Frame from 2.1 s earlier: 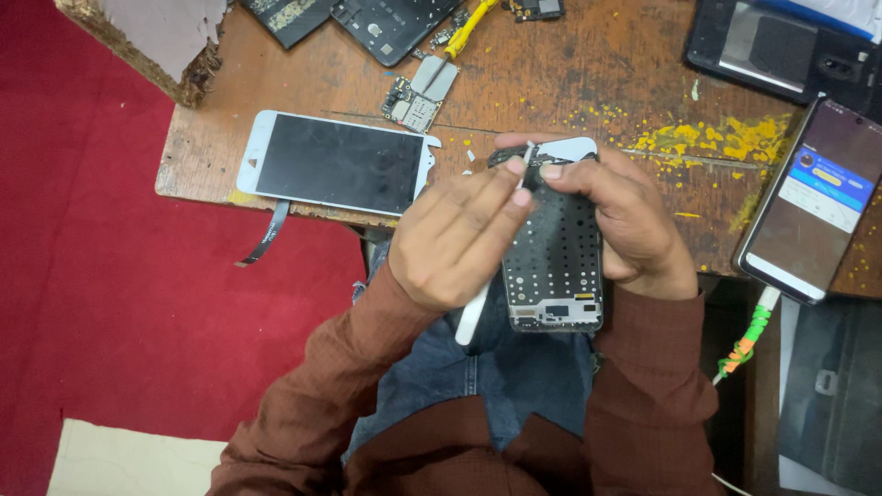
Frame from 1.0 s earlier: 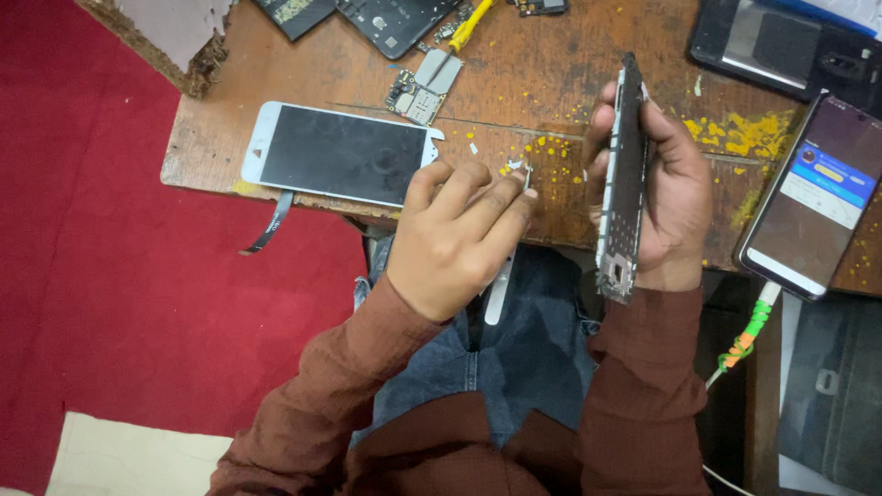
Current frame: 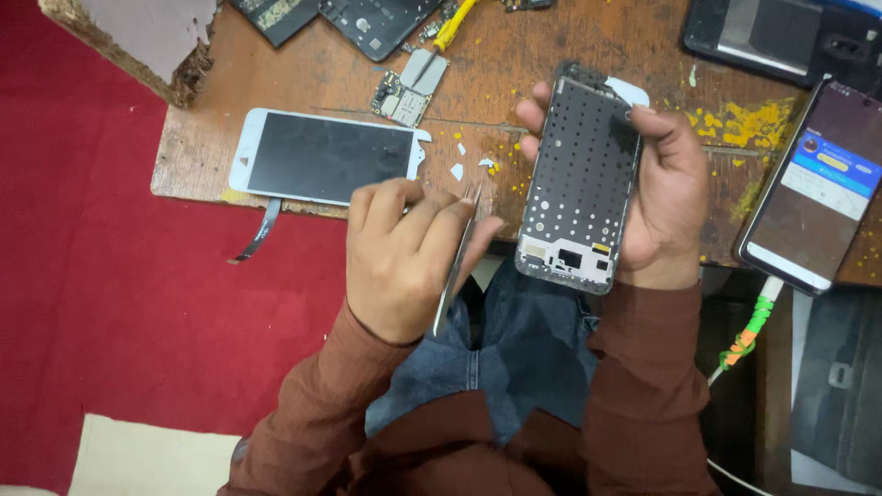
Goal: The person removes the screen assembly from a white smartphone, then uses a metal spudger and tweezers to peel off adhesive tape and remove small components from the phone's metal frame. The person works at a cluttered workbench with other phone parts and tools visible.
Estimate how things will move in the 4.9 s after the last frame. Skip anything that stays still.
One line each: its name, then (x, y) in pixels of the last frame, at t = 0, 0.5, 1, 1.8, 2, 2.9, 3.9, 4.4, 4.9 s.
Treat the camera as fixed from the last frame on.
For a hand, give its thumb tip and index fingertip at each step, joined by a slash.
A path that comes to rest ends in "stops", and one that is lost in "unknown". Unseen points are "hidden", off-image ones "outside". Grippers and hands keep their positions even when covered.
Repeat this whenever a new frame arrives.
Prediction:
black perforated phone frame: (582, 179) (576, 206) (571, 197) (572, 191) (573, 192) (586, 453) outside outside outside
metal tweezers: (458, 259) (455, 253) (452, 257) (452, 260) (450, 254) outside outside outside outside
left hand: (491, 218)/(470, 202) (493, 217)/(469, 200) (511, 224)/(469, 205) (503, 223)/(466, 208) (492, 215)/(467, 192) (540, 463)/(536, 452) outside outside outside
right hand: (642, 113)/(565, 82) (619, 129)/(533, 131) (612, 123)/(534, 107) (615, 119)/(545, 101) (618, 119)/(544, 103) (666, 317)/(535, 304) outside outside outside

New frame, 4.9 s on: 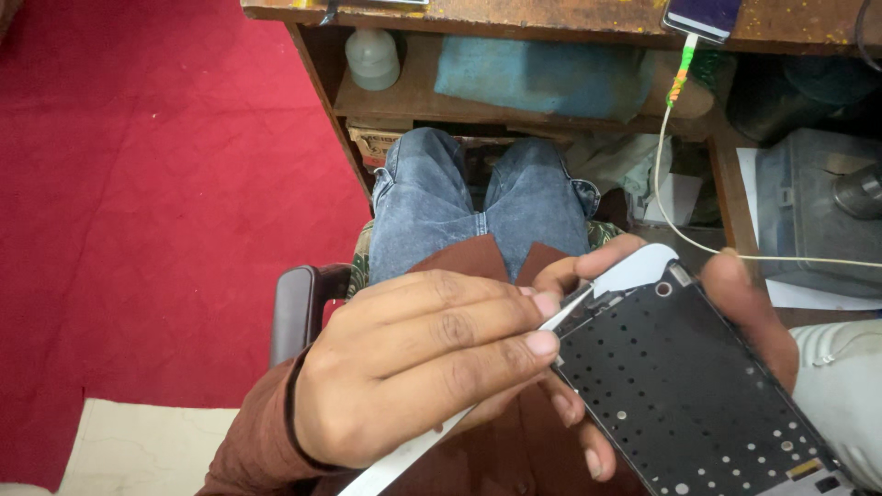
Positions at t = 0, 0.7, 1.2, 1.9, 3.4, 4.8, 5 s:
black perforated phone frame: (693, 394) (690, 388) (685, 373) (670, 359) (624, 296) (615, 262) (607, 245)
metal tweezers: (469, 405) (478, 387) (474, 352) (452, 338) (438, 224) (406, 156) (386, 76)
left hand: (540, 360)/(546, 326) (533, 343)/(548, 306) (541, 323)/(548, 284) (535, 307)/(510, 290) (493, 215)/(474, 214) (420, 141)/(425, 151) (429, 51)/(421, 59)
right hand: (731, 247)/(580, 264) (719, 238)/(578, 252) (698, 226)/(578, 234) (685, 213)/(565, 225) (642, 165)/(545, 176) (621, 161)/(540, 181) (635, 148)/(548, 156)

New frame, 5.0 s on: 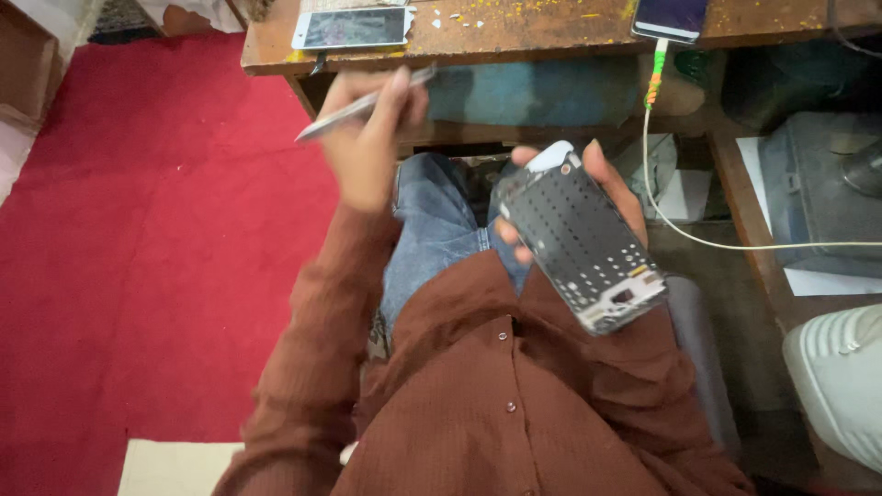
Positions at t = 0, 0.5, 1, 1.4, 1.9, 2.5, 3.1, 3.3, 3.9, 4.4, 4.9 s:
black perforated phone frame: (580, 237) (562, 215) (562, 213) (573, 233) (556, 285) (562, 307) (562, 308) (560, 306) (557, 286) (560, 288) (573, 277)
metal tweezers: (367, 103) (435, 13) (449, 45) (413, 94) (529, 419) (555, 444) (545, 439) (544, 438) (561, 393) (550, 389) (542, 377)
left hand: (402, 77)/(396, 85) (446, 5)/outside (454, 34)/(447, 26) (447, 58)/(433, 42) (595, 415)/(575, 376) (616, 442)/(604, 403) (601, 404)/(610, 382) (599, 400)/(608, 379) (597, 351)/(605, 335) (587, 360)/(594, 331) (570, 351)/(596, 315)
right hand: (596, 145)/(516, 160) (623, 136)/(535, 129) (620, 140)/(534, 133) (643, 188)/(540, 143) (587, 346)/(638, 216) (715, 369)/(644, 219) (758, 311)/(629, 244) (760, 299)/(628, 256) (720, 258)/(612, 254) (705, 246)/(607, 250) (697, 243)/(600, 254)

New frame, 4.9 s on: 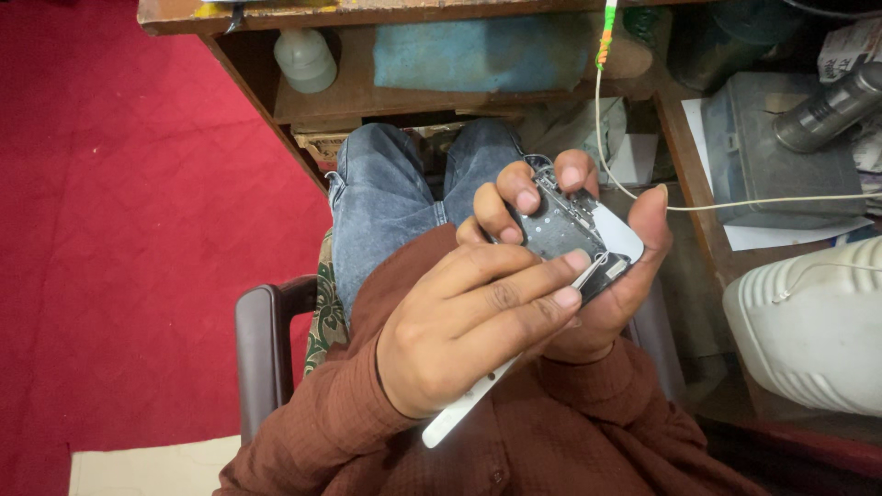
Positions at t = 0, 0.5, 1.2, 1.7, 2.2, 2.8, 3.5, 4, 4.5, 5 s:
black perforated phone frame: (544, 241) (539, 238) (532, 235) (528, 226) (544, 239) (587, 231) (607, 221) (662, 225) (656, 234) (666, 240)
metal tweezers: (517, 353) (514, 348) (514, 350) (510, 337) (494, 376) (503, 391) (507, 387) (561, 366) (566, 369) (561, 375)
left hand: (545, 321)/(571, 281) (541, 315)/(564, 278) (544, 317)/(560, 280) (540, 298)/(554, 266) (572, 348)/(552, 305) (582, 355)/(559, 324) (571, 354)/(549, 333) (593, 344)/(575, 331) (591, 342)/(564, 341) (583, 361)/(579, 337)
right hand: (673, 195)/(571, 214) (660, 188)/(567, 212) (645, 183)/(555, 211) (631, 179)/(544, 198) (653, 198)/(590, 201) (726, 210)/(651, 224) (726, 232)/(680, 231) (584, 264)/(709, 250) (667, 300)/(699, 285) (607, 300)/(732, 313)

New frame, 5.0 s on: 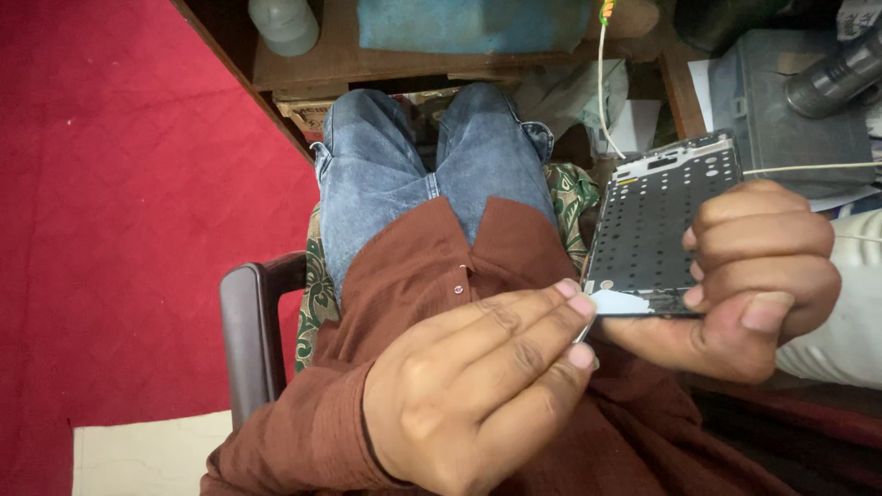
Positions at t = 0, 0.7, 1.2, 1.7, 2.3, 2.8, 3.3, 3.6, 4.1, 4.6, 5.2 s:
black perforated phone frame: (661, 227) (666, 231) (673, 224) (632, 121) outside outside outside outside outside outside outside
metal tweezers: (551, 382) (507, 417) (527, 395) (500, 312) (440, 51) (420, 24) (413, 22) (411, 18) (408, 8) (444, 26) (404, 20)
left hand: (575, 365)/(569, 340) (587, 400)/(573, 334) (586, 373)/(541, 377) (570, 265)/(533, 256) (472, 22)/(448, 2) (464, 18)/outside (463, 15)/outside (463, 8)/outside (458, 0)/outside (481, 1)/outside (452, 15)/outside
right hand: (600, 291)/(736, 309) (620, 272)/(754, 308) (613, 269)/(758, 291) (716, 116)/(677, 133) outside outside outside outside outside outside outside

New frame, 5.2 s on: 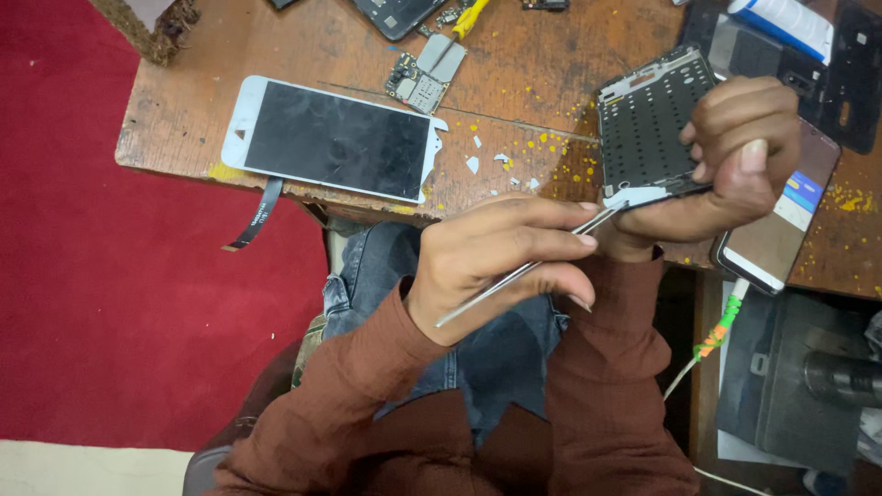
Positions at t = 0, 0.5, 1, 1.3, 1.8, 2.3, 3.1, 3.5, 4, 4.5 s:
black perforated phone frame: (657, 128) (643, 117) (653, 122) (655, 117) (650, 116) (652, 117) (650, 122) (653, 117) (618, 128) (626, 145)
metal tweezers: (528, 266) (536, 266) (551, 279) (522, 250) (521, 266) (519, 262) (546, 280) (559, 288) (501, 258) (489, 260)
left hand: (587, 300)/(582, 240) (600, 291)/(594, 242) (619, 283)/(601, 240) (585, 269)/(575, 223) (589, 283)/(569, 229) (588, 278)/(568, 224) (604, 272)/(590, 227) (609, 271)/(593, 231) (562, 248)/(543, 215) (521, 232)/(523, 212)
right hand: (748, 142)/(706, 162) (739, 127)/(699, 152) (731, 126)/(686, 152) (733, 125)/(696, 149) (732, 120)/(691, 147) (729, 118)/(690, 147) (703, 123)/(681, 144) (732, 121)/(694, 149) (627, 116)/(632, 123) (532, 237)/(624, 173)

